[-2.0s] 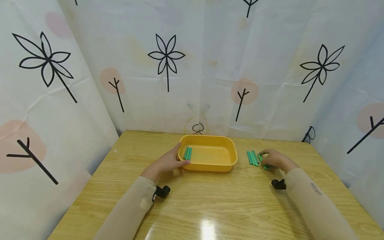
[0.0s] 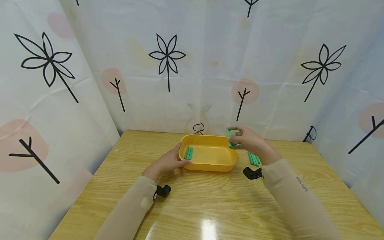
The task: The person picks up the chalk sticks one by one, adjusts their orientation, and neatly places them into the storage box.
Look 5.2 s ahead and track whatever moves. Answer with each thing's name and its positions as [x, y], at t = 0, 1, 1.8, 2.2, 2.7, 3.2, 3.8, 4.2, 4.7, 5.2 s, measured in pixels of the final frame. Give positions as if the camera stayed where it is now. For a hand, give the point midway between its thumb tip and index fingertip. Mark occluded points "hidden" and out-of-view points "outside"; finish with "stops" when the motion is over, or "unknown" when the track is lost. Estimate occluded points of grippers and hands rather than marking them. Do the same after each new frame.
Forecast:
green chalk stick: [229, 137] [204, 137] [199, 148] [198, 152] [193, 154] stops
right hand: [227, 134] [203, 134] [197, 147] [196, 149] [196, 150] [196, 149] [199, 146] [205, 144] [216, 143] [228, 142]

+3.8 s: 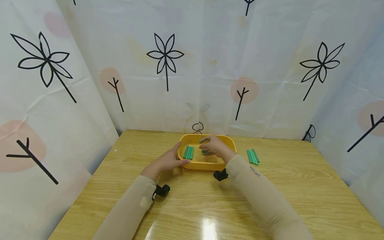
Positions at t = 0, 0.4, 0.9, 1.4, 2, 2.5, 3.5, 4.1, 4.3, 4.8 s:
right hand: [198, 145] [204, 143] [215, 142] [227, 142] [241, 142] [249, 143] [254, 151] [257, 156] stops

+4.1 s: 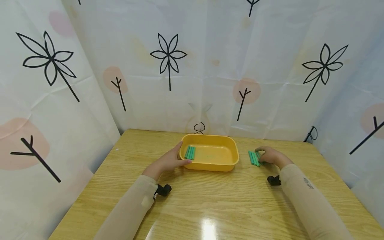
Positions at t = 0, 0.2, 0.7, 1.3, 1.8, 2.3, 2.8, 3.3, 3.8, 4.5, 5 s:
green chalk stick: [259, 157] [260, 158] [260, 159] [254, 156] [250, 149] [240, 144] [226, 140] [214, 139] [204, 144] [200, 150] [198, 154]
right hand: [258, 156] [259, 158] [259, 158] [253, 155] [249, 147] [239, 140] [224, 137] [213, 136] [204, 142] [199, 149] [198, 150]

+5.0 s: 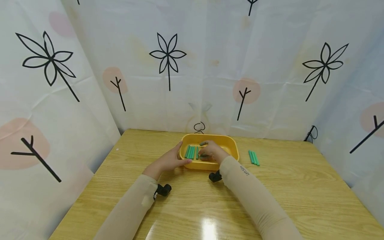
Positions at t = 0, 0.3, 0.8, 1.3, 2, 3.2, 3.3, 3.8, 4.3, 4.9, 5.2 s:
right hand: [198, 149] [199, 149] [202, 144] [210, 142] [233, 137] [255, 149] [255, 149] [256, 155] stops

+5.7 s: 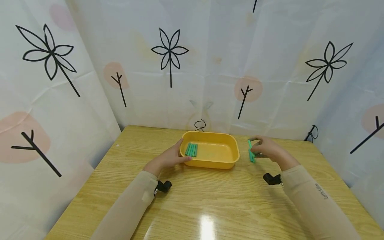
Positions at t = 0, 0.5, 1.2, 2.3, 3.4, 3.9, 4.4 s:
green chalk stick: [251, 147] [240, 138] [222, 134] [203, 147] [199, 151] stops
right hand: [249, 145] [238, 135] [220, 130] [202, 144] [202, 146] [205, 142] [212, 138]

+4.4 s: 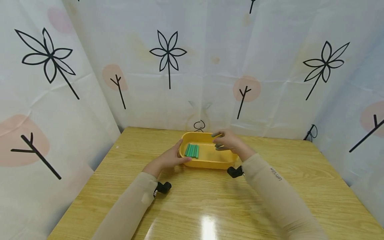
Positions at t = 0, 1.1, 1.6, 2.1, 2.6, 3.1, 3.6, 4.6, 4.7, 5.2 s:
green chalk stick: [253, 157] [253, 157] [253, 157] [253, 157] [253, 157] [256, 158] [255, 158] [245, 143] [242, 141] [229, 136]
right hand: [211, 139] [240, 140] [250, 144] [254, 150] [253, 153] [254, 156] [254, 155] [243, 139] [240, 138] [228, 132]

